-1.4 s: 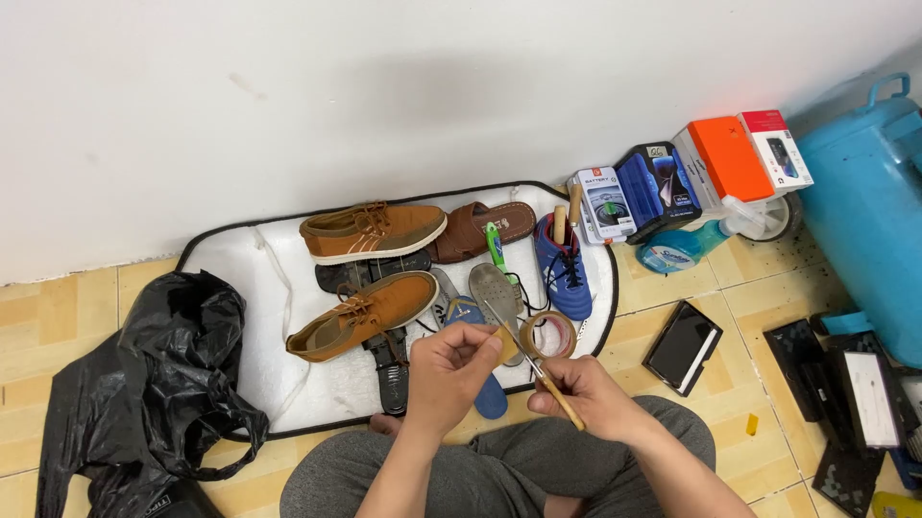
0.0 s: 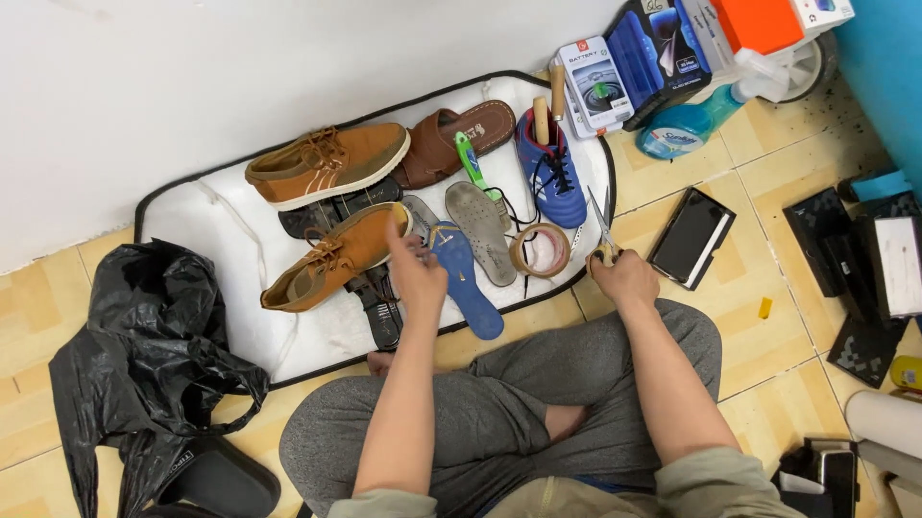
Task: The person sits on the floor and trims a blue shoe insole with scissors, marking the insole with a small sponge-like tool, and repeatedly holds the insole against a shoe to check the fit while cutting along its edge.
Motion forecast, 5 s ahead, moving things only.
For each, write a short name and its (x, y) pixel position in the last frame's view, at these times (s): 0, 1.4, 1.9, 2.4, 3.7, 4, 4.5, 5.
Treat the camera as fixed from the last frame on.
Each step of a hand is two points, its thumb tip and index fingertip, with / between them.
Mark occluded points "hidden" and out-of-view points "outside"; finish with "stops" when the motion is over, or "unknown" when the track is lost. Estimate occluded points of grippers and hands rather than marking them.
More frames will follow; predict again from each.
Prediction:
larger piece of tan tape: (399, 216) (435, 220) (416, 255) (411, 258) (414, 253) (402, 276) (445, 238) (414, 238)
left hand: (431, 263)/(389, 221) (445, 254)/(429, 221) (447, 256)/(413, 257) (444, 258)/(406, 258) (449, 260)/(409, 257) (440, 275)/(399, 277) (453, 265)/(442, 236) (438, 260)/(408, 238)
right hand: (595, 262)/(618, 269) (582, 253)/(611, 249) (584, 251)/(613, 248) (586, 249)/(613, 247) (589, 250)/(614, 248) (590, 251)/(611, 250) (590, 256)/(608, 257) (586, 266)/(607, 260)

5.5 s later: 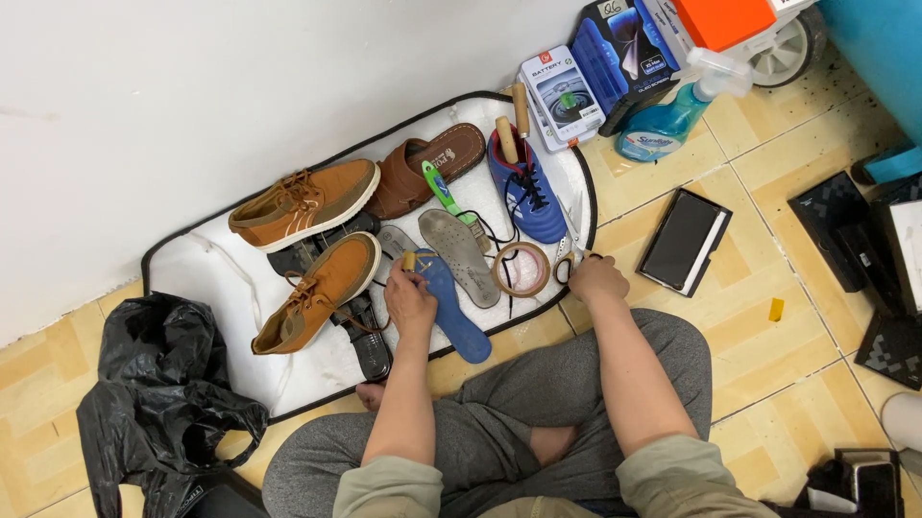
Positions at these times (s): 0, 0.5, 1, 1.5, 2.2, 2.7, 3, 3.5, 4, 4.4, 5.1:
scissors with tan handles: (573, 243) (567, 239) (567, 239) (567, 239) (567, 239) (563, 233) (561, 237) (554, 258) (428, 304) (451, 301) (464, 318)
larger piece of tan tape: (408, 262) (440, 280) (422, 301) (386, 291) (386, 293) (400, 293) (392, 296) (390, 322) (404, 331) (382, 345) (373, 334)
left hand: (424, 286)/(404, 263) (475, 306)/(439, 280) (429, 328)/(420, 300) (392, 305)/(388, 294) (393, 308)/(388, 294) (392, 309)/(396, 292) (391, 305)/(392, 297) (403, 326)/(392, 322) (413, 341)/(409, 327) (399, 376)/(391, 308) (370, 336)/(368, 331)
right hand: (573, 275)/(596, 270) (479, 314)/(472, 299) (611, 235)/(613, 225) (604, 220)/(602, 227) (611, 216)/(608, 220) (552, 262)/(584, 251) (550, 273)/(586, 261) (521, 309)/(532, 290) (388, 335)/(398, 314) (395, 342)/(415, 320) (425, 358)/(438, 331)

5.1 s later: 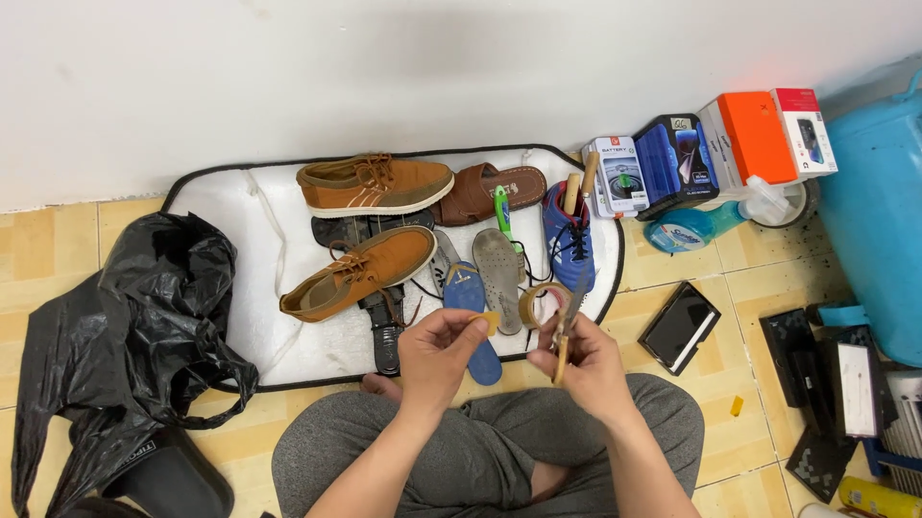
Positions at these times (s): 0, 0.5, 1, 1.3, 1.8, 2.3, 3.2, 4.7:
scissors with tan handles: (566, 328) (539, 367) (533, 381) (533, 380) (532, 379) (533, 379) (531, 378) (600, 298)
larger piece of tan tape: (490, 321) (498, 338) (491, 335) (497, 339) (497, 338) (500, 336) (499, 334) (349, 260)
left hand: (488, 321)/(483, 318) (494, 339)/(492, 332) (501, 343)/(496, 334) (497, 340)/(495, 336) (495, 338)/(493, 336) (496, 339)/(493, 335) (495, 340)/(492, 333) (389, 302)/(338, 260)
right hand: (528, 355)/(542, 334) (530, 399)/(532, 393) (522, 415)/(532, 409) (517, 413)/(533, 411) (516, 411)/(537, 411) (518, 410)/(541, 412) (517, 409)/(538, 411) (598, 321)/(614, 330)

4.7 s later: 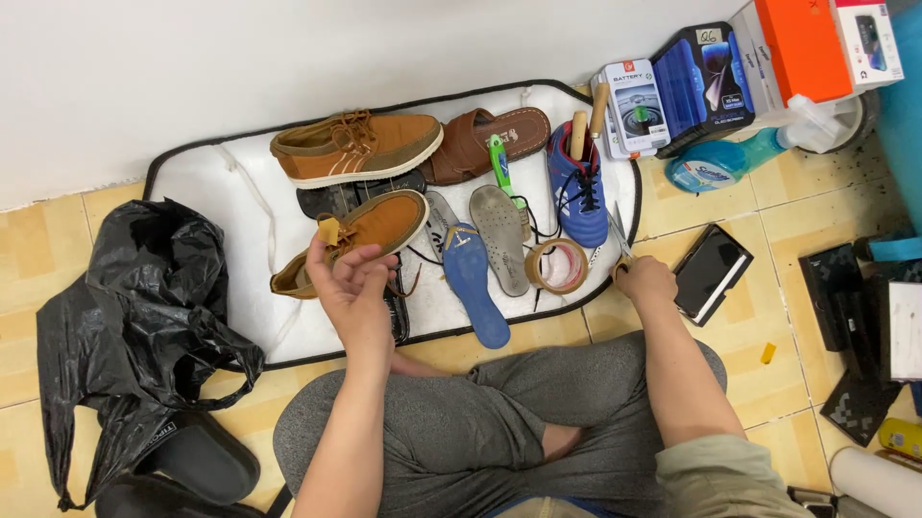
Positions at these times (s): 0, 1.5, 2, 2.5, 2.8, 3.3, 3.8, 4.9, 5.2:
larger piece of tan tape: (330, 230) (355, 230) (378, 237) (413, 233) (450, 261) (454, 261) (422, 255) (411, 262) (391, 253)
tiny triangle of tan tape: hidden hidden hidden hidden (468, 306) (479, 317) (464, 300) (460, 275) (488, 260)
left hand: (379, 272)/(318, 231) (396, 265)/(348, 229) (413, 269)/(369, 241) (449, 284)/(404, 233) (458, 292)/(448, 262) (467, 313)/(449, 261) (453, 295)/(424, 254) (448, 282)/(407, 260) (443, 277)/(386, 252)
right hand: (621, 271)/(639, 279) (437, 265)/(443, 268) (446, 268)/(444, 274) (469, 281)/(462, 278) (467, 300)/(485, 261) (475, 316)/(514, 252) (480, 283)/(500, 246) (468, 281)/(465, 280) (491, 261)/(487, 271)

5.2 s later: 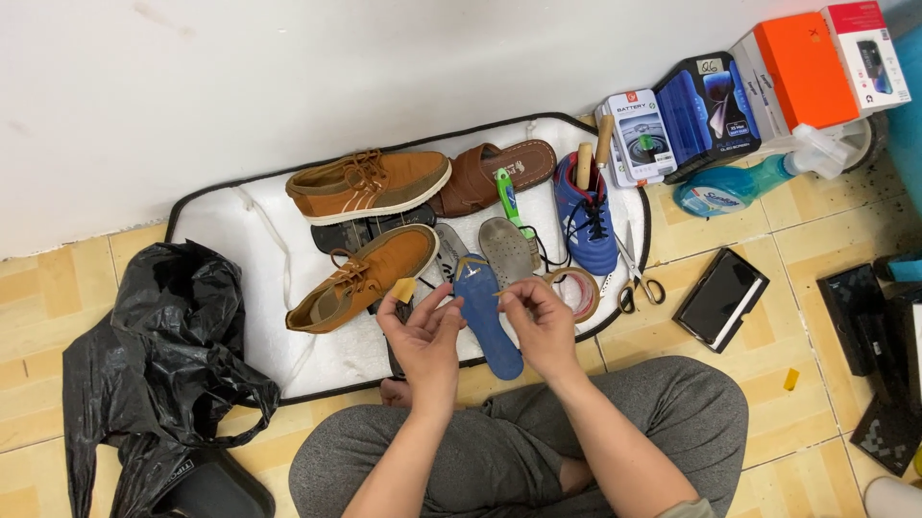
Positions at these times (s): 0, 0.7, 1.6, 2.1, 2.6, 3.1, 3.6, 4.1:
larger piece of tan tape: (403, 289) (424, 300) (380, 258) (424, 221) (453, 242) (460, 255) (460, 260) (458, 263)
blue insole: (486, 317) (478, 307) (510, 316) (516, 260) (522, 274) stops
tiny triangle of tan tape: (500, 294) hidden (580, 321) (539, 265) (531, 265) stops
left hand: (455, 312)/(399, 288) (470, 312)/(420, 301) (490, 313)/(361, 267) (492, 264)/(418, 226) (495, 282)/(448, 250) (507, 284)/(458, 255) (505, 288)/(458, 262) (502, 290)/(456, 265)
right hand: (503, 295)/(499, 305) (490, 314)/(505, 290) (595, 328)/(600, 293) (551, 271)/(548, 272) (541, 267)/(545, 271) (541, 268)/(539, 272) (540, 268)/(539, 274) (545, 267)/(546, 269)

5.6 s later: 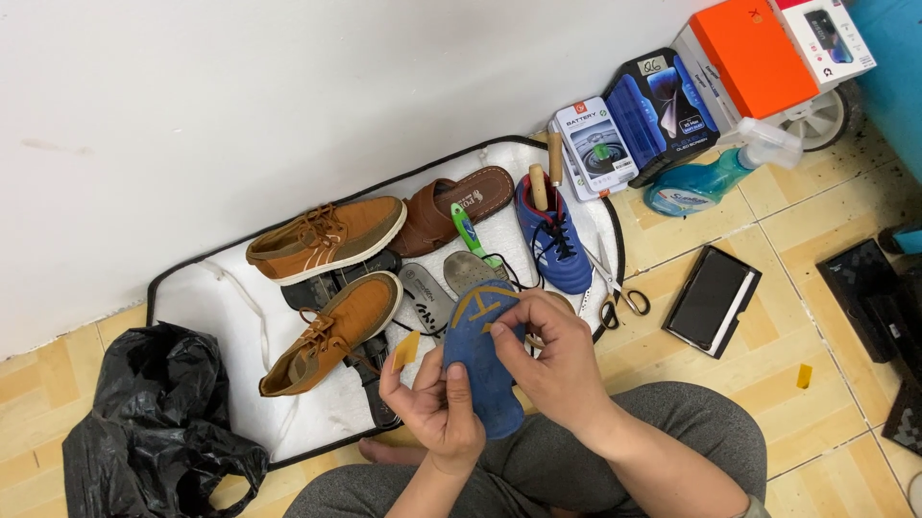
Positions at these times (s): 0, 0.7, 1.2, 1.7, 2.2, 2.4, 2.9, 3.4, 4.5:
larger piece of tan tape: (405, 350) (408, 354) (416, 371) (404, 333) (412, 324) (404, 323) (390, 330) (384, 331) (402, 332)
blue insole: (481, 358) (482, 357) (482, 353) (485, 366) (484, 367) (477, 366) (460, 375) (450, 380) (470, 378)
tiny triangle of tan tape: (487, 328) (486, 329) (484, 325) (483, 322) (486, 318) (481, 320) (468, 326) (455, 331) (476, 333)
left hand: (454, 375)/(403, 353) (457, 378)/(406, 358) (463, 383)/(410, 375) (452, 363)/(405, 336) (455, 356)/(411, 329) (450, 355)/(404, 325) (434, 360)/(387, 330) (425, 364)/(378, 331) (443, 364)/(398, 331)
right hand: (498, 333)/(503, 337) (494, 338)/(503, 338) (490, 343)/(499, 342) (512, 322)/(515, 288) (505, 307)/(506, 266) (476, 322)/(498, 267) (460, 331)/(477, 273) (464, 324)/(468, 279) (504, 316)/(513, 252)

